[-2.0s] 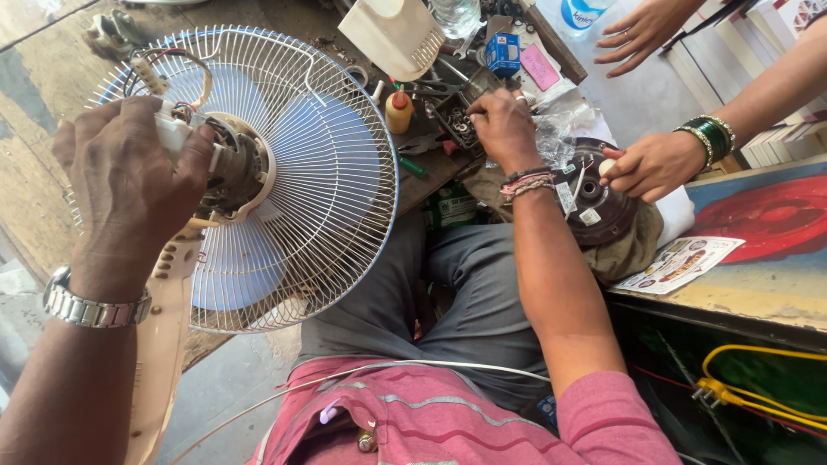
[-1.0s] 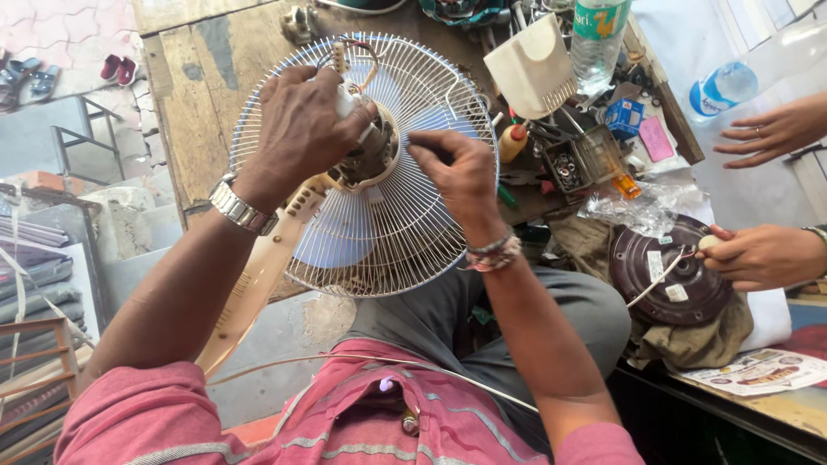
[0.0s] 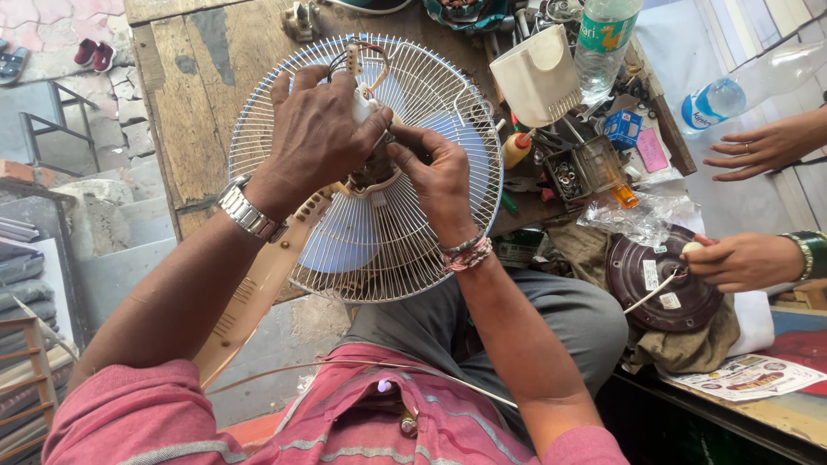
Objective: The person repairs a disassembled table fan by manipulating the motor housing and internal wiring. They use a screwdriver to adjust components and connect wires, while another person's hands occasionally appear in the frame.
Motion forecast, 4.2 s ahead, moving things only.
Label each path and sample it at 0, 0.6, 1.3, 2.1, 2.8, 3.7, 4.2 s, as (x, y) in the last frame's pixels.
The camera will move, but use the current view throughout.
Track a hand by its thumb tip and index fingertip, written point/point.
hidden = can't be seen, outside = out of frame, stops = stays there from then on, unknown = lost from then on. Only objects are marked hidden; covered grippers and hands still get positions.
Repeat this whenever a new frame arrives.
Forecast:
long thin metal screw: (384, 136) (381, 138) hidden hidden (582, 136) (452, 194) (454, 203)
left hand: (386, 113)/(348, 95) (386, 115)/(348, 97) (386, 114)/(349, 95) (380, 114)/(342, 105) (370, 116)/(337, 95) (458, 198)/(457, 188) (464, 204)/(464, 190)
right hand: (388, 146)/(390, 128) (390, 145)/(389, 135) (392, 149)/(395, 133) (392, 160)/(382, 137) (605, 157)/(604, 153) (463, 198)/(461, 191) (467, 198)/(470, 193)

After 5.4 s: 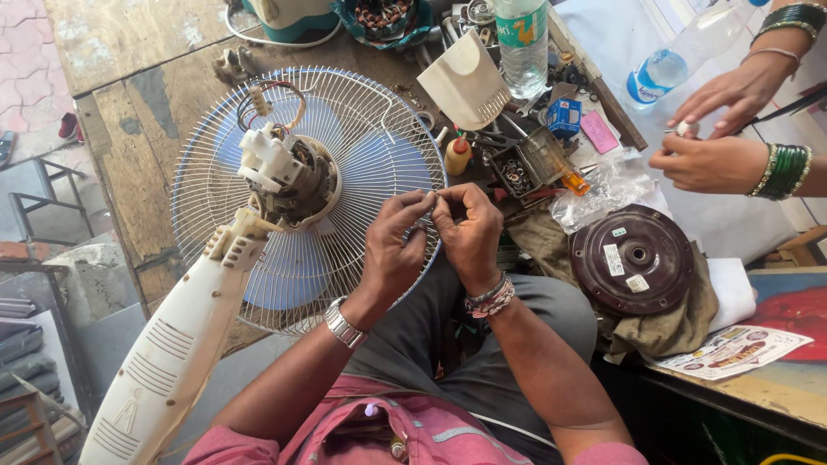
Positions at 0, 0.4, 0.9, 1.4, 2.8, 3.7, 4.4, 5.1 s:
long thin metal screw: (428, 203) (428, 200) (428, 196) (424, 196) (402, 225) hidden hidden hidden
left hand: (419, 223)/(432, 194) (419, 223)/(431, 190) (423, 208)/(429, 187) (425, 198)/(428, 195) (401, 229)/(396, 220) (309, 149)/(267, 158) stops
right hand: (433, 198)/(442, 195) (435, 195)/(437, 190) (435, 192)/(433, 187) (429, 196)/(430, 190) (414, 224)/(412, 219) (325, 175)/(315, 163) (329, 172)/(311, 157) (360, 182)/(352, 171)

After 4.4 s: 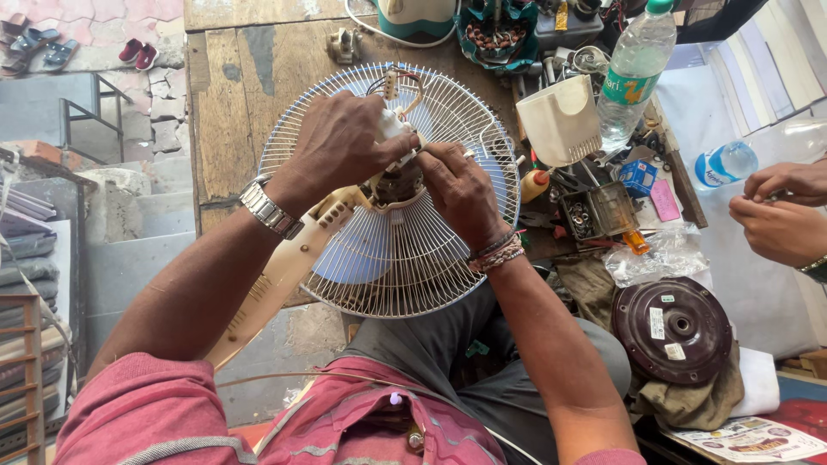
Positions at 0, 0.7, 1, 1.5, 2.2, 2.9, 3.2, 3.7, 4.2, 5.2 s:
orange-handled screwdriver: (627, 226) (627, 226) (627, 226) (627, 226) (624, 220) (607, 117) (453, 65) (436, 57) (444, 32) (427, 45)
left hand: (416, 140)/(368, 142) (414, 142)/(368, 143) (409, 149)/(369, 142) (394, 147)/(358, 134) (397, 150)/(356, 139) (428, 136)/(420, 81) (436, 139)/(436, 132) (427, 139)/(427, 132) (435, 139)/(417, 127) (418, 151)/(413, 141)
right hand: (424, 170)/(416, 152) (449, 188)/(446, 176) (536, 232)/(540, 228) (531, 239)/(536, 241) (624, 246)/(642, 234) (670, 112)/(700, 61) (482, 36)/(496, 6) (468, 34)/(466, 10) (426, 56)/(445, 9) (416, 74)/(425, 35)

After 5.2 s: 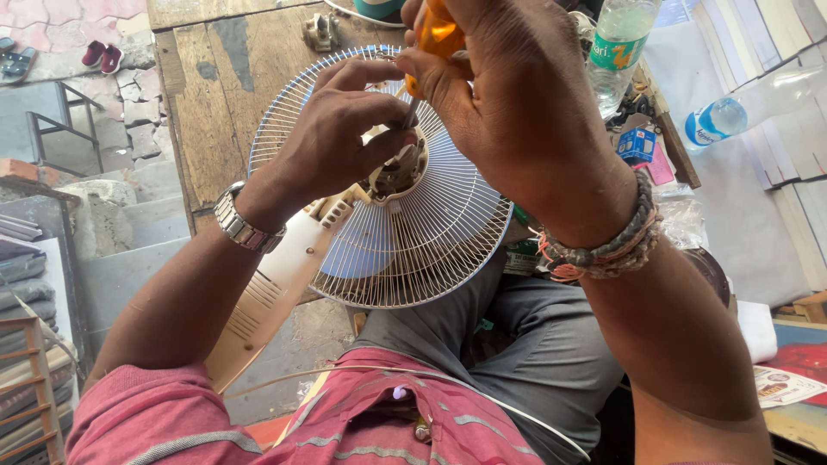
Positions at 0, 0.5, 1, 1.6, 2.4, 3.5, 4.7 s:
orange-handled screwdriver: (432, 45) (422, 45) (424, 35) (414, 49) (331, 62) (673, 267) (658, 214)
left hand: (413, 138)/(406, 128) (412, 140)/(402, 128) (421, 131)/(402, 120) (422, 122)/(405, 108) (334, 79)/(335, 85) (375, 184)/(382, 159) (378, 158)/(359, 124)
right hand: (411, 66)/(420, 26) (400, 76)/(411, 15) (392, 70)/(412, 11) (421, 96)/(458, 7) (549, 232)/(552, 226) (651, 276)/(678, 262) (519, 228)/(529, 218)

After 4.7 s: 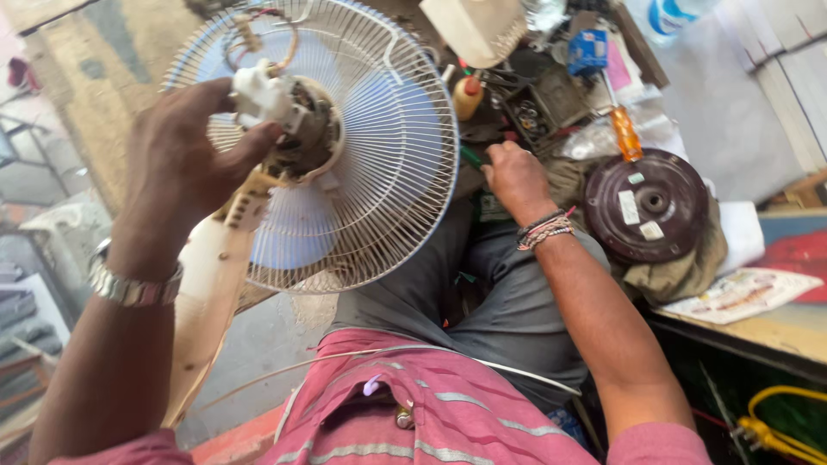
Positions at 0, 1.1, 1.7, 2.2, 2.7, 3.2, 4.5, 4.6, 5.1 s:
left hand: (277, 129)/(245, 93) (268, 135)/(227, 94) (264, 138)/(220, 99) (267, 138)/(224, 96) (265, 137)/(228, 96) (254, 142)/(222, 100) (251, 137)/(212, 97) (252, 134)/(211, 96) (258, 127)/(218, 94)
right hand: (481, 169)/(489, 155) (458, 179)/(474, 173) (541, 148)/(551, 136) (543, 133)/(552, 128) (556, 145)/(558, 143) (497, 182)/(501, 145) (454, 175)/(465, 163) (479, 158)/(480, 156) (463, 184)/(470, 168)

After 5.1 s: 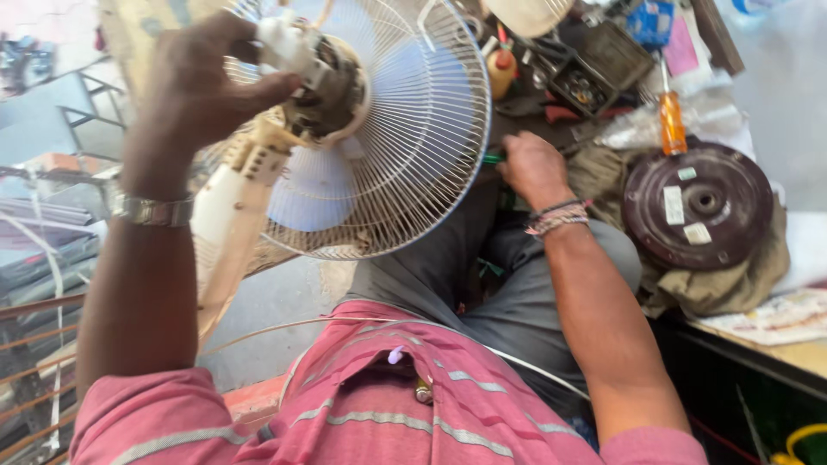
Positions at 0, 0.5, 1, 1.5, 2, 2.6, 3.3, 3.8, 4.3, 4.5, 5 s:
table fan with blue blades: (333, 108) (344, 109) (338, 108) (336, 108) (289, 114) (329, 113) stops
small open metal box of washers: (598, 72) (598, 72) (598, 72) (598, 72) (598, 72) (598, 72) (601, 80) (605, 75) (700, 69) (663, 69) (593, 83)
left hand: (288, 86)/(253, 49) (308, 78)/(273, 34) (313, 81)/(271, 52) (289, 86)/(252, 35) (226, 100)/(187, 50) (285, 116)/(247, 51) (299, 114)/(257, 48) (297, 121)/(253, 54) (297, 117)/(257, 53) (297, 116)/(258, 52) (287, 121)/(253, 65)
right hand: (498, 168)/(507, 151) (497, 149)/(510, 138) (528, 144)/(533, 139) (472, 183)/(469, 163) (427, 212)/(426, 161) (472, 181)/(459, 168) (589, 135)/(607, 116) (594, 120)/(602, 116) (674, 114)/(683, 115) (641, 116)/(650, 115) (570, 134)/(583, 117)

